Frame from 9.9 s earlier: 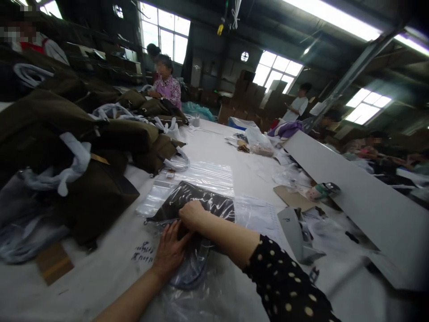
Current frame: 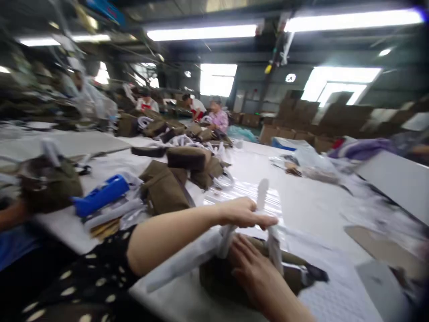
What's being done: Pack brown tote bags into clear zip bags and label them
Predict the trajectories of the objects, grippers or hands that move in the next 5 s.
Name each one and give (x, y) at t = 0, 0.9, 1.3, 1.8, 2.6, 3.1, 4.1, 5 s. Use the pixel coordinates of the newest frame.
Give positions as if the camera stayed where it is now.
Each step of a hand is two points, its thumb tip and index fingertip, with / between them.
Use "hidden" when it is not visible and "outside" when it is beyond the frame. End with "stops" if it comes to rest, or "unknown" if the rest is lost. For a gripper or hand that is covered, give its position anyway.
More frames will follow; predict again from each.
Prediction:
brown tote bag with wrapped handles: (255, 273) (229, 267) (223, 284) (235, 244) (240, 255) (243, 256) (243, 259) (237, 250)
left hand: (284, 229)/(265, 236) (209, 218)/(222, 226) (206, 233)/(209, 234) (214, 238)/(214, 217) (216, 249)/(214, 223) (217, 250)/(227, 250) (229, 248)/(235, 234) (231, 229)/(235, 216)
right hand: (235, 278)/(226, 262) outside/(275, 298) (291, 310)/(294, 287) (259, 253)/(275, 233) (266, 267)/(272, 241) (280, 271)/(277, 263) (262, 246)/(264, 242) (249, 240)/(249, 227)

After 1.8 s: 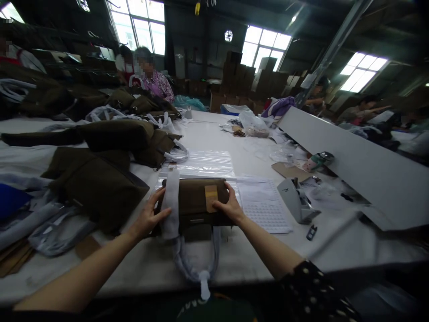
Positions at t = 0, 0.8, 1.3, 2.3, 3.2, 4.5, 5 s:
brown tote bag with wrapped handles: (193, 206) (199, 212) (200, 211) (202, 214) (196, 210) hidden hidden
clear zip bag: (201, 174) (201, 174) (201, 174) (201, 174) (201, 174) hidden (187, 152)
left hand: (169, 209)/(166, 190) (173, 217)/(165, 195) (175, 218)/(184, 213) (187, 211)/(190, 197) (187, 194)/(190, 182) unknown
right hand: (214, 204)/(225, 184) (221, 211)/(223, 191) (230, 209)/(228, 205) (217, 197)/(218, 194) (206, 198)/(205, 187) unknown

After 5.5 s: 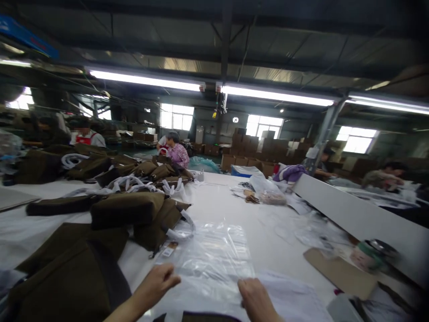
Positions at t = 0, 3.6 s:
brown tote bag with wrapped handles: (198, 318) outside
clear zip bag: (204, 277) outside
left hand: (176, 283)/(168, 285) (115, 278)/(99, 287)
right hand: (248, 300)/(240, 292) (323, 300)/(323, 293)

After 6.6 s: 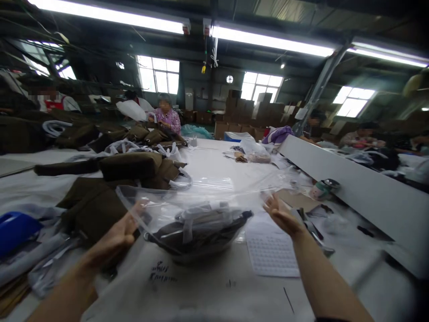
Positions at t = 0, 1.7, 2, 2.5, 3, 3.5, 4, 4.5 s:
brown tote bag with wrapped handles: (198, 233) (195, 229) (193, 223) stops
clear zip bag: (198, 224) (197, 250) (192, 241) stops
white label sheet: (269, 237) (269, 237) (265, 224) (269, 221) (266, 219) (262, 218) (261, 219) (264, 221)
left hand: (127, 229)/(142, 199) (171, 261)/(181, 269) (253, 230)/(252, 228) (262, 225)/(257, 228) (259, 223)/(257, 227) stops
right hand: (284, 201)/(272, 185) (277, 279)/(261, 276) (278, 252)/(275, 241) (267, 233)/(265, 229) (264, 231)/(262, 231) (262, 232)/(261, 232) (261, 233)/(260, 233) (263, 233)/(263, 235)

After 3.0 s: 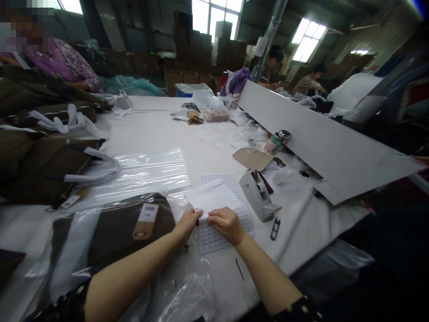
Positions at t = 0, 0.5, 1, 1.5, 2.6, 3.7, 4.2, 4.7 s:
brown tote bag with wrapped handles: (111, 240) (111, 240) (111, 240) (111, 240) (115, 252) outside (106, 274) hidden
clear zip bag: (121, 255) (121, 255) (121, 255) (121, 255) (134, 252) (58, 282) (102, 272) hidden
white label sheet: (214, 201) (209, 202) (209, 203) (212, 206) (208, 212) stops
left hand: (205, 211)/(205, 213) (204, 212)/(202, 217) (203, 214)/(204, 216) (204, 213)/(204, 216) (58, 297)/(63, 269) unknown
right hand: (209, 221)/(207, 221) (208, 222)/(207, 223) (207, 222)/(207, 223) (208, 225)/(208, 227) (50, 237)/(62, 231) unknown

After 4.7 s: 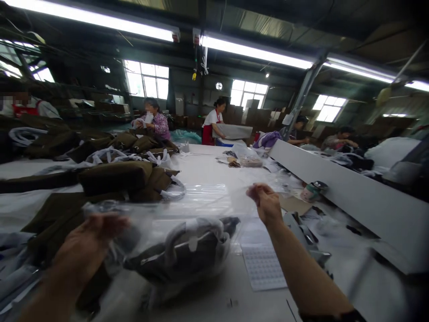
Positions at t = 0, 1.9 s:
right hand: (254, 184)/(253, 186) outside

